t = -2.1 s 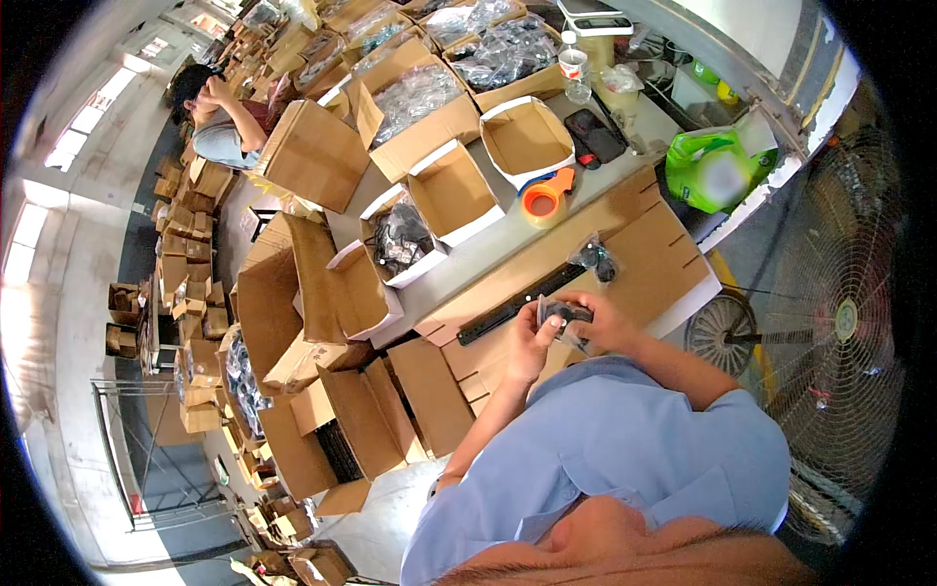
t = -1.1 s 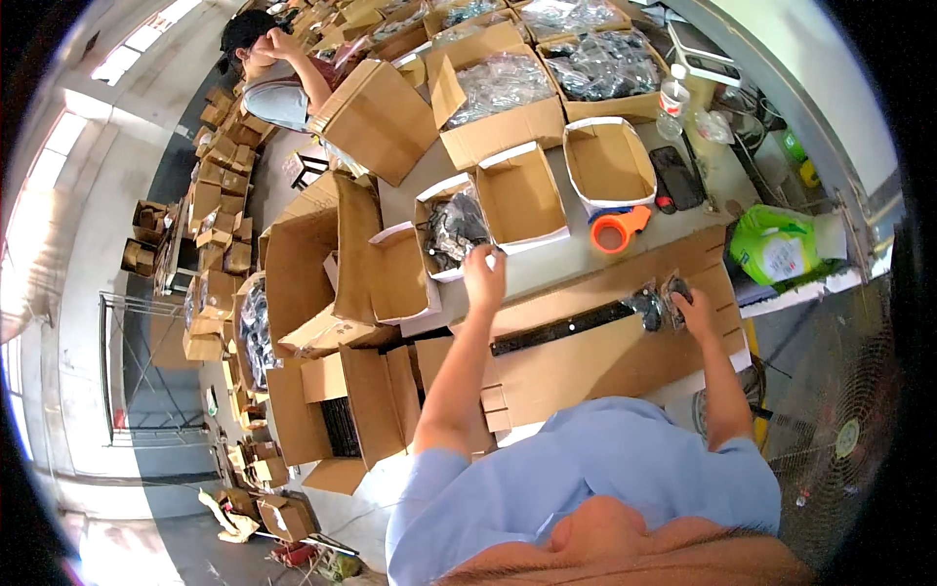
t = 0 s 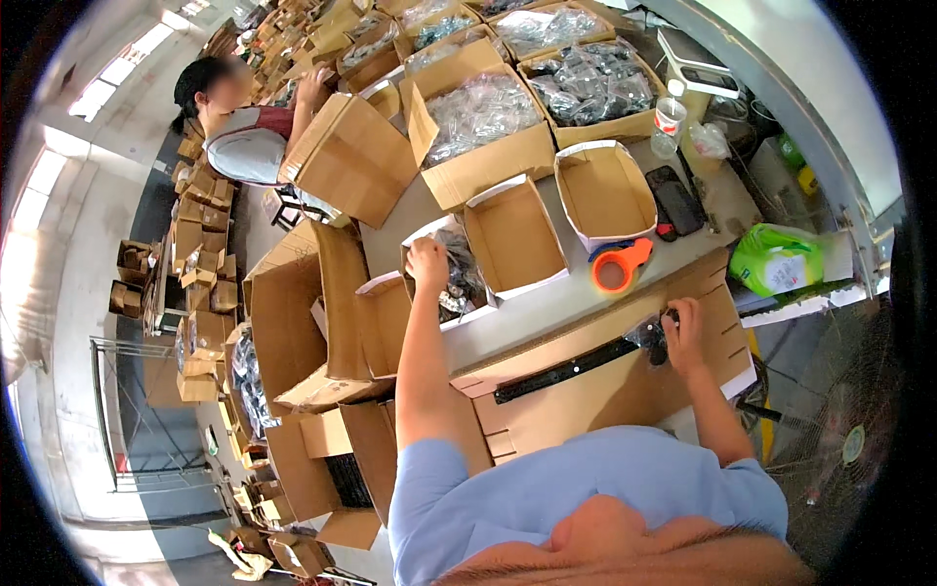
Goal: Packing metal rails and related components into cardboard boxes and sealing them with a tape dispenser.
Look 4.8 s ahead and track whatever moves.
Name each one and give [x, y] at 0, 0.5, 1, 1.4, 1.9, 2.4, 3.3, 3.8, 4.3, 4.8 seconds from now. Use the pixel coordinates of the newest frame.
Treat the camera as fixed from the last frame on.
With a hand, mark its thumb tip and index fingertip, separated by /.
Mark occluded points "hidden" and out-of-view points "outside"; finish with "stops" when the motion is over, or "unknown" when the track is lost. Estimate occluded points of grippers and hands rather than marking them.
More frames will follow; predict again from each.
clear bag of black casters: [452, 258] [594, 335] [611, 406] [612, 425] [622, 428] [617, 415] [693, 317] [691, 319] [697, 322] [700, 321]
left hand: [441, 247]/[437, 247] [586, 353]/[582, 344] [567, 375]/[578, 378] [573, 394]/[570, 400] [604, 387]/[596, 390] [606, 381]/[601, 378] [525, 386]/[517, 382] [434, 288]/[423, 289] [451, 268]/[434, 274] [443, 285]/[446, 290]
right hand: [667, 318]/[674, 305] [602, 334]/[603, 309] [618, 396]/[626, 363] [620, 419]/[608, 391] [619, 428]/[609, 410] [614, 419]/[603, 384] [696, 297]/[701, 286] [693, 319]/[694, 289] [705, 304]/[712, 280] [477, 266]/[481, 259]

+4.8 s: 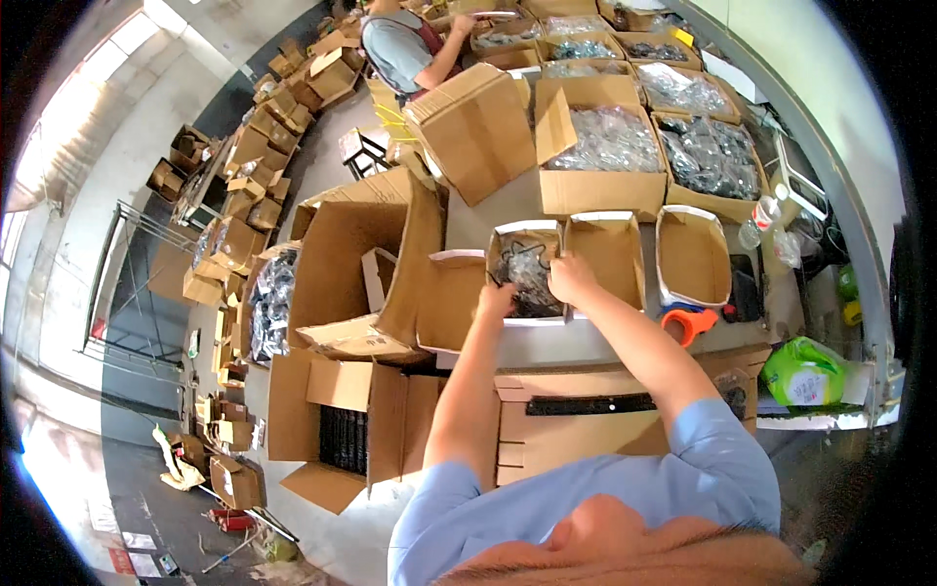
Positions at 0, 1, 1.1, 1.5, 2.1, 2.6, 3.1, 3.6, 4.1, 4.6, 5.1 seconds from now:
long brown cardboard box: [600, 429] [600, 429] [600, 429] [600, 429] [600, 429] [600, 429] [600, 429] [600, 429] [623, 423] [600, 434] [614, 428]
white cardboard tray: [527, 271] [527, 271] [527, 271] [527, 271] [527, 271] [527, 271] [527, 271] [527, 271] [527, 271] [527, 273] [538, 299]
bunch of black wire hooks: [524, 271] [554, 316] [563, 331] [608, 391] [614, 431] [612, 434] [623, 415] [684, 393] hidden hidden hidden
clear bags of small hardware: [529, 286] [529, 286] [529, 286] [529, 286] [529, 286] [529, 286] [529, 286] [529, 286] [529, 286] [529, 286] [536, 309]
left hand: [512, 284]/[511, 289] [558, 328]/[561, 325] [566, 361]/[570, 356] [543, 414]/[542, 413] [595, 436]/[585, 434] [575, 402]/[583, 415] [610, 405]/[617, 403] [566, 482]/[595, 441] [567, 442]/[567, 407] [558, 436]/[540, 405] [560, 433]/[545, 402]
right hand: [553, 277]/[557, 272] [569, 281]/[553, 301] [562, 307]/[551, 316] [604, 369]/[598, 379] [609, 405]/[606, 417] [611, 418]/[603, 429] [613, 413]/[605, 413] [702, 403]/[700, 400] [704, 395]/[692, 377] [543, 304]/[539, 314] [578, 346]/[573, 345]

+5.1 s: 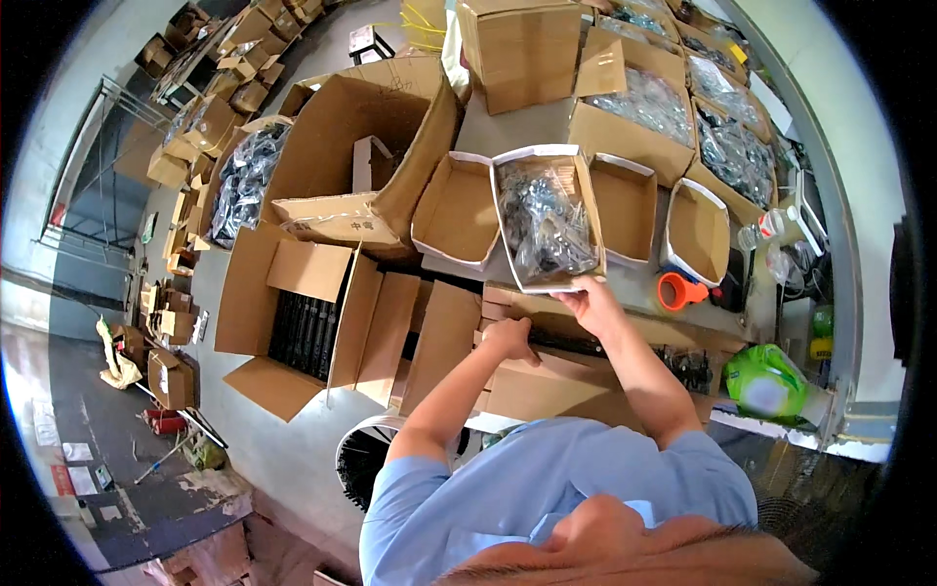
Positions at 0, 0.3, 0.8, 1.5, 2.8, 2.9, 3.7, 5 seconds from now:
long brown cardboard box: [586, 374] [599, 389] [617, 411] [605, 396] [616, 391] [615, 391] [627, 379] [642, 388]
white cardboard tray: [549, 220] [596, 278] [617, 357] [538, 227] stops
clear bags of small hardware: [548, 229] [595, 286] [584, 393] [577, 362] [596, 367] [596, 367] [612, 365] hidden
left hand: [534, 365]/[522, 330] [533, 372]/[522, 334] [536, 390]/[541, 358] [537, 390]/[556, 368] [573, 397]/[582, 372] [577, 400]/[586, 375] [592, 388]/[594, 321] [562, 395]/[586, 355]
right hand: [576, 278]/[569, 277] [636, 334]/[646, 302] [657, 377]/[679, 347] [603, 393]/[611, 378] [639, 353]/[638, 344] [643, 349]/[642, 339] [638, 379]/[666, 337] [655, 412]/[664, 364]

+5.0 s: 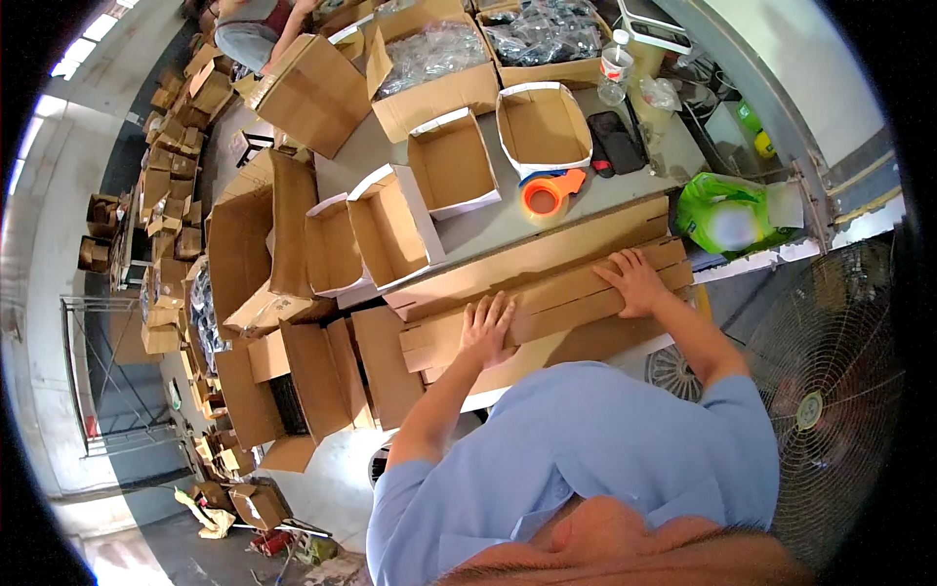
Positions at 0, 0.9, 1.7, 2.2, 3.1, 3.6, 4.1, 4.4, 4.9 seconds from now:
long brown cardboard box: [556, 305] [540, 311] [540, 307] [538, 306] [551, 297] [544, 303] [526, 311] stops
orange and blue tape dispenser: [549, 195] [549, 189] [649, 265] [628, 260] [646, 339] [616, 370] [485, 322] [477, 332] [515, 375]
left hand: [514, 345]/[513, 299] [595, 320]/[600, 286] [611, 313]/[616, 278] [614, 311]/[614, 282] [621, 304]/[619, 266] [561, 327]/[578, 285] [476, 347]/[478, 319] [479, 343]/[480, 314] [494, 339]/[487, 301]
right hand: [621, 312]/[596, 264] [523, 214]/[530, 184] [659, 245]/[658, 224] [615, 238]/[624, 234] [647, 327]/[644, 318] [615, 355]/[610, 341] [467, 294]/[478, 293] [476, 323]/[484, 317] [513, 352]/[516, 345]

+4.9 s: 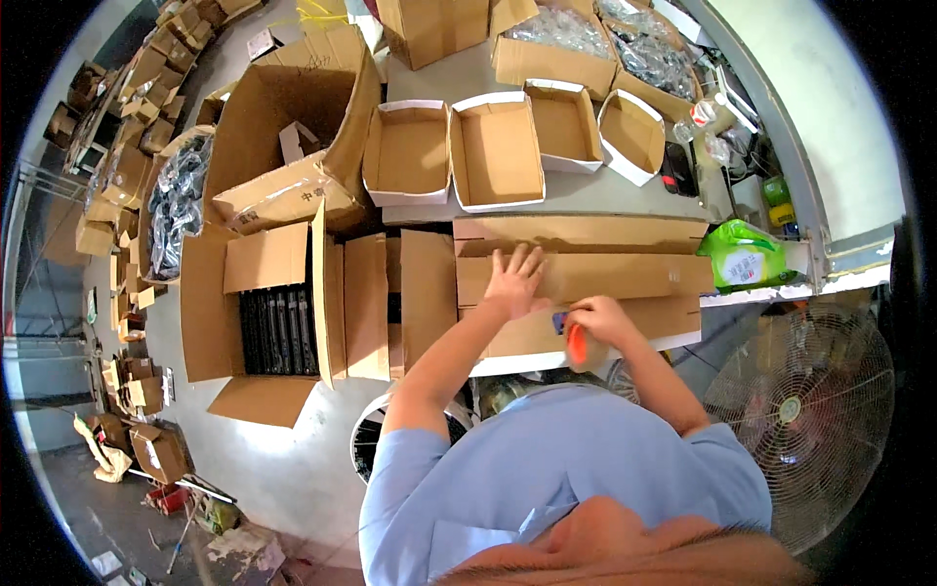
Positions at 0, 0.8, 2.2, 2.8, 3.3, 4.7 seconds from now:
long brown cardboard box: [581, 277] [563, 280] [558, 293] [559, 283] [567, 302] [600, 287]
orange and blue tape dispenser: [575, 338] [618, 283] [618, 283] [588, 263] [502, 299] [647, 279]
left hand: [545, 303]/[548, 262] [517, 308]/[477, 293] [498, 294]/[488, 295] [494, 291]/[481, 289] [455, 293]/[474, 282] [585, 310]/[572, 262]
right hand: [577, 315]/[573, 311] [508, 207]/[507, 184] [503, 266]/[499, 246] [583, 298]/[593, 277] [530, 310]/[508, 283] [664, 296]/[648, 274]

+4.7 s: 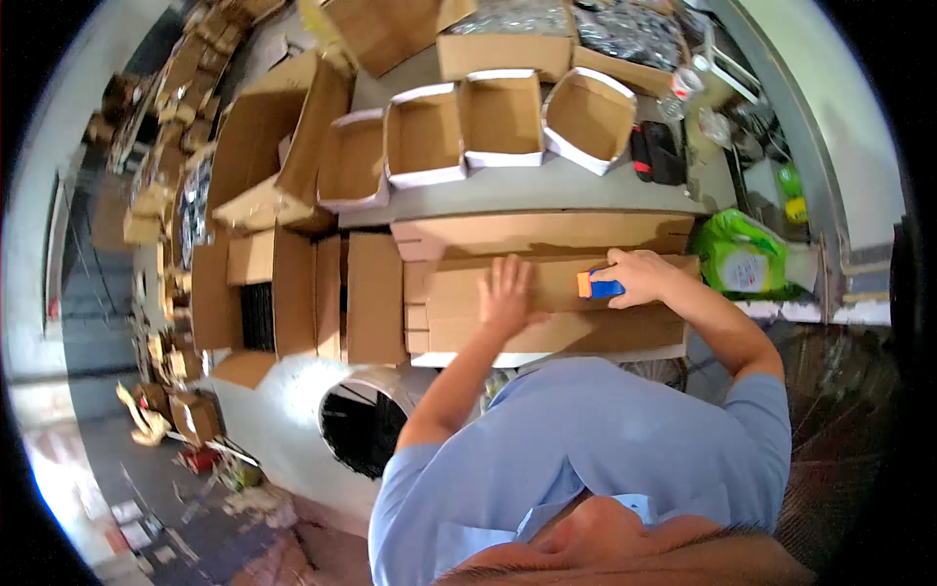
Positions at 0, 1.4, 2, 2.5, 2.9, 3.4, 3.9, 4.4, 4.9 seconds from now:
long brown cardboard box: [556, 289] [587, 302] [583, 304] [591, 307] [547, 322] [575, 316] [570, 322] [544, 318] [531, 324]
orange and blue tape dispenser: [602, 283] [555, 314] [555, 314] [555, 314] [589, 311] [665, 283] [658, 289] [657, 311] [679, 306]
left hand: [539, 312]/[523, 261] [628, 293]/[647, 268] [627, 296]/[617, 281] [630, 294]/[627, 284] [630, 289]/[627, 290] [636, 283]/[626, 283] [635, 327]/[639, 297] [538, 340]/[535, 304] [418, 350]/[409, 355]
right hand: [618, 303]/[600, 278] [625, 292]/[649, 298] [615, 295]/[629, 307] [615, 308]/[627, 303] [613, 307]/[608, 293] [679, 280]/[686, 276] [667, 289]/[680, 289] [640, 338]/[651, 320] [624, 263]/[650, 252]

